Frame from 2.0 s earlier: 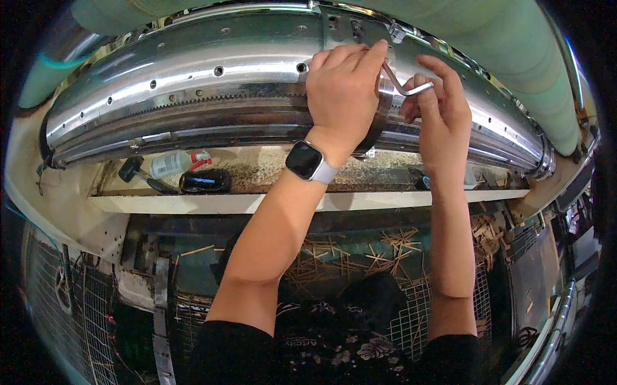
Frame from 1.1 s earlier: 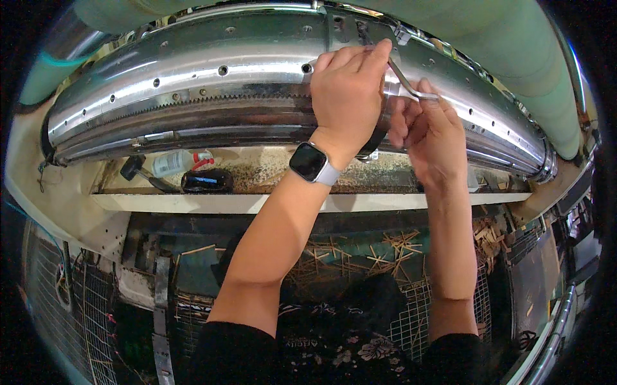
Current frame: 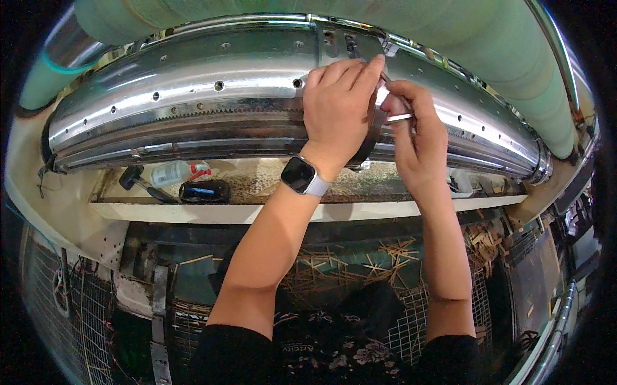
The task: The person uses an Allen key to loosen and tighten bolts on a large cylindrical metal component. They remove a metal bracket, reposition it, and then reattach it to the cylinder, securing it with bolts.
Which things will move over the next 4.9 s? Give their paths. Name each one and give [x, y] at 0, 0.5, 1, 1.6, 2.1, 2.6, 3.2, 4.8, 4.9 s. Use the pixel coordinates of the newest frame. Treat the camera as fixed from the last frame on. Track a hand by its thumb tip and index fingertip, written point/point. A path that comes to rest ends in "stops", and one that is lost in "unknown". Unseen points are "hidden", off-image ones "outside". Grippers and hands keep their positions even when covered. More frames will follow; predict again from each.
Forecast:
silver Allen key: [397, 112] [378, 115] [388, 100] [395, 91] [394, 105] [391, 106] [388, 92] [355, 111] [355, 111]
left hand: [370, 88]/[386, 60] [368, 87]/[376, 58] [366, 90]/[372, 51] [375, 84]/[373, 52] [374, 88]/[382, 59] [362, 85]/[374, 56] [366, 83]/[365, 54] [352, 78]/[352, 63] [352, 78]/[352, 64]
right hand: [395, 108]/[393, 88] [376, 117]/[375, 77] [387, 112]/[381, 84] [375, 82]/[384, 88] [373, 87]/[390, 87] [366, 84]/[384, 84] [368, 80]/[383, 80] [355, 51]/[357, 46] [355, 51]/[356, 46]

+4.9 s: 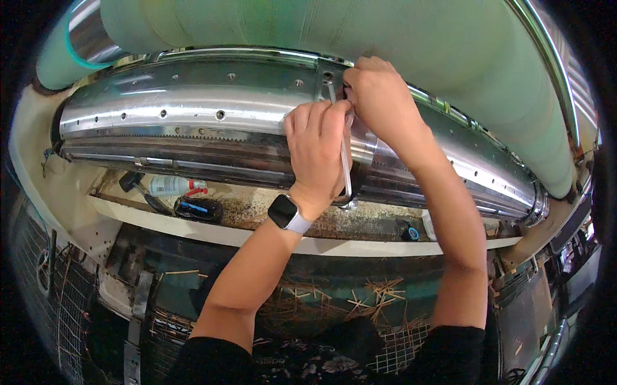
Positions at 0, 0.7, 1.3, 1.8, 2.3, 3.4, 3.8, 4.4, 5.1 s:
silver Allen key: [343, 152] [332, 160] [335, 156] [419, 185] hidden hidden hidden hidden hidden
small dark bolt: [346, 91] [431, 247] hidden hidden hidden hidden hidden hidden hidden
curved metal bracket band: [361, 144] [361, 144] [361, 144] [361, 144] [361, 144] [350, 122] [341, 124] [333, 127] [344, 125]
large steel cylinder with serrated blade: [278, 126] [278, 126] [278, 126] [278, 126] [278, 126] [278, 126] [278, 126] [335, 144] [349, 144]
left hand: [344, 120]/[346, 106] [350, 116]/[353, 105] [352, 120]/[355, 108] [368, 125]/[371, 87] [366, 122]/[372, 112] [357, 152]/[356, 113] [348, 158]/[345, 110] [341, 153]/[324, 91] [347, 139]/[323, 85]
right hand: [352, 92]/[355, 87] [434, 253]/[435, 252] [381, 216]/[374, 206] [412, 216]/[395, 230] [372, 226]/[377, 226] [338, 193]/[314, 178] [332, 197]/[316, 184] [322, 198]/[304, 180] [332, 204]/[306, 182]

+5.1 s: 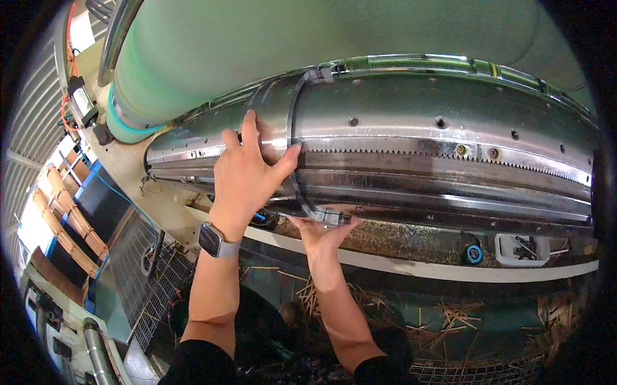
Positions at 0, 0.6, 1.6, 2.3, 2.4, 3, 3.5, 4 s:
large steel cylinder with serrated blade: [347, 149] [342, 148] [328, 147] [314, 153] [318, 151] [308, 153] [304, 157] [312, 159]
left hand: [296, 153]/[251, 114] [300, 151]/[254, 109] [300, 142]/[261, 123] [299, 141]/[263, 122] [300, 141]/[264, 119] [304, 143]/[270, 118] [305, 147]/[267, 119] [306, 146]/[264, 98]
right hand: [358, 214]/[329, 192] [359, 216]/[323, 195] [358, 211]/[321, 194] [362, 216]/[321, 191] [362, 217]/[320, 193] [366, 221]/[320, 197] stops

